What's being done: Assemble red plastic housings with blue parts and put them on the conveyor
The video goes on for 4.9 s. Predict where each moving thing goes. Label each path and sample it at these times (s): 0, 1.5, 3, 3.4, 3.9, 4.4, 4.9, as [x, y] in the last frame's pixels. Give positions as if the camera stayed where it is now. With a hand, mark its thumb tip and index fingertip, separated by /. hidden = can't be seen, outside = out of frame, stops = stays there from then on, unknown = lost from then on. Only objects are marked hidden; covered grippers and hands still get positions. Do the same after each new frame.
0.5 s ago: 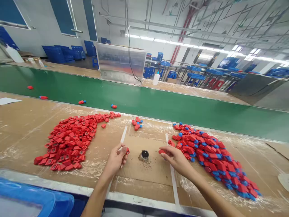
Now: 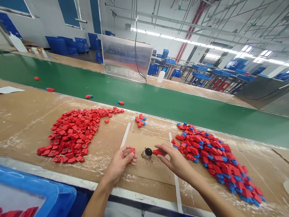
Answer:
red housing with blue tip: [158, 152] [143, 160] hidden hidden hidden hidden hidden
small red plastic cap: [132, 151] [138, 162] hidden hidden hidden hidden hidden
red housing with blue tip: [121, 103] [121, 103] [121, 103] [142, 98] [160, 123] [160, 133] [155, 152]
small red plastic cap: hidden hidden [108, 122] [114, 129] [122, 140] [129, 150] [138, 157]
left hand: [136, 153]/[135, 149] [141, 166]/[144, 161] [112, 121]/[112, 121] [116, 128]/[116, 126] [126, 142]/[125, 138] [129, 151]/[128, 145] [140, 162]/[140, 155]
right hand: [159, 155]/[155, 149] [146, 162]/[142, 158] [183, 116]/[183, 114] [143, 110]/[145, 109] [166, 132]/[163, 133] [160, 136]/[156, 130] [161, 152]/[154, 145]

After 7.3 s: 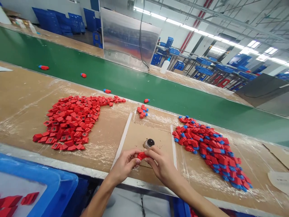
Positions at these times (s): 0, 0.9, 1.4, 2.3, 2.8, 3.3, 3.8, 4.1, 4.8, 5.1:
red housing with blue tip: [147, 101] [147, 101] [158, 108] [162, 143] [164, 145] [162, 142] [156, 142] [156, 142] [150, 150] [148, 153]
small red plastic cap: hidden hidden hidden [130, 137] [132, 142] [133, 147] [133, 146] [133, 146] [143, 154] [143, 155]
left hand: [142, 159]/[146, 156] [101, 106]/[98, 105] [100, 114]/[102, 113] [133, 140]/[132, 135] [131, 138]/[135, 137] [138, 149]/[138, 145] [137, 149]/[137, 143] [138, 150]/[136, 143] [146, 159]/[147, 151] [146, 160]/[147, 153]
right hand: [146, 157]/[142, 159] [164, 104]/[158, 101] [158, 110]/[158, 109] [162, 146]/[160, 140] [164, 147]/[161, 143] [164, 145]/[159, 140] [159, 145]/[155, 142] [159, 145]/[155, 142] [152, 153]/[148, 148] [150, 156]/[146, 151]

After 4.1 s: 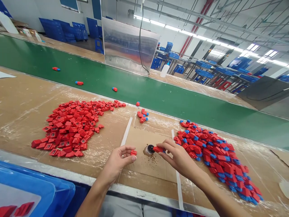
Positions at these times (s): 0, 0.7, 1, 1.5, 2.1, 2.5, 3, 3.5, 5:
red housing with blue tip: [158, 149] [151, 158] [149, 160] [147, 165] hidden hidden hidden hidden hidden
small red plastic cap: [134, 153] [144, 161] [144, 162] [143, 165] hidden hidden hidden hidden hidden
red housing with blue tip: [138, 104] [138, 104] [138, 104] [138, 104] [138, 104] [162, 94] [170, 113] [180, 151] [159, 151]
small red plastic cap: hidden hidden hidden hidden hidden hidden [98, 121] [134, 142] [140, 151]
left hand: [139, 157]/[137, 149] [147, 167]/[148, 158] [147, 168]/[148, 160] [144, 170]/[147, 168] [98, 117]/[92, 114] [96, 119]/[94, 120] [98, 123]/[98, 122] [139, 143]/[138, 141] [143, 155]/[141, 148]
right hand: [160, 152]/[156, 148] [153, 161]/[149, 155] [151, 164]/[147, 158] [149, 168]/[145, 169] [206, 131]/[203, 130] [156, 106]/[154, 105] [160, 122]/[159, 121] [167, 151]/[165, 145] [159, 152]/[155, 148]

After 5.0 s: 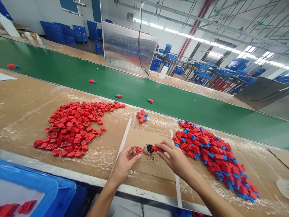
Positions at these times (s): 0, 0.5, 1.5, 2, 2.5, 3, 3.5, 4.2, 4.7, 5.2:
red housing with blue tip: [156, 149] [152, 152] [145, 162] [220, 133] hidden hidden hidden hidden hidden hidden
small red plastic cap: [139, 151] [142, 156] [142, 163] hidden hidden hidden hidden hidden hidden hidden
red housing with blue tip: [150, 101] [150, 101] [150, 101] [150, 101] [166, 100] [164, 124] [166, 136] [158, 148] [156, 148] [152, 148]
small red plastic cap: hidden hidden hidden hidden [103, 127] [125, 134] [129, 140] [138, 149] [139, 152] [141, 155]
left hand: [142, 154]/[141, 148] [145, 162]/[145, 155] [144, 168]/[149, 165] unknown
right hand: [158, 151]/[154, 147] [154, 155]/[149, 150] [148, 165]/[143, 166] [218, 131]/[215, 130] [165, 103]/[166, 102] [166, 130]/[162, 126] [166, 139]/[163, 137] [158, 152]/[156, 148] [157, 151]/[154, 147] [154, 151]/[151, 146]

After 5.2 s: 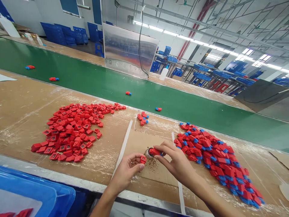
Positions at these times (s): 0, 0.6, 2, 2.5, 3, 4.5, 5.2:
red housing with blue tip: [154, 152] [148, 163] hidden hidden hidden hidden hidden
red housing with blue tip: [158, 109] [158, 109] [171, 110] [171, 119] [169, 138] [155, 155] [144, 166]
small red plastic cap: hidden hidden [105, 129] [118, 139] [135, 151] [142, 161] [141, 165]
left hand: [146, 165]/[147, 157] [146, 169]/[149, 164] [105, 130]/[103, 130] [122, 140]/[119, 135] [138, 154]/[136, 146] [145, 167]/[145, 160] [145, 169]/[147, 165]
right hand: [156, 155]/[153, 150] [149, 165]/[145, 162] [169, 113]/[169, 111] [165, 130]/[162, 131] [167, 139]/[163, 136] [155, 156]/[152, 152] [148, 165]/[144, 165]

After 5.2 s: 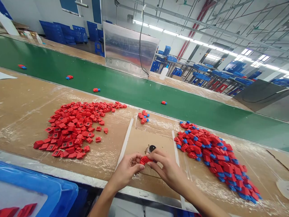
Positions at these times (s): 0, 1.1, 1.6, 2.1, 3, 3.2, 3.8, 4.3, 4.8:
red housing with blue tip: [164, 103] [164, 103] [164, 103] [171, 89] [174, 143] [169, 147] [161, 148] [161, 149] [157, 147]
small red plastic cap: hidden hidden hidden hidden [130, 140] [131, 141] [142, 152] [143, 154] [145, 158]
left hand: [146, 165]/[149, 162] [122, 138]/[119, 130] unknown
right hand: [150, 162]/[146, 161] [207, 134]/[205, 131] [188, 109]/[188, 109] [172, 107]/[173, 106] [169, 147]/[165, 144] [167, 151]/[163, 145] [162, 151]/[156, 147] [161, 151]/[156, 147] [159, 151]/[155, 145]

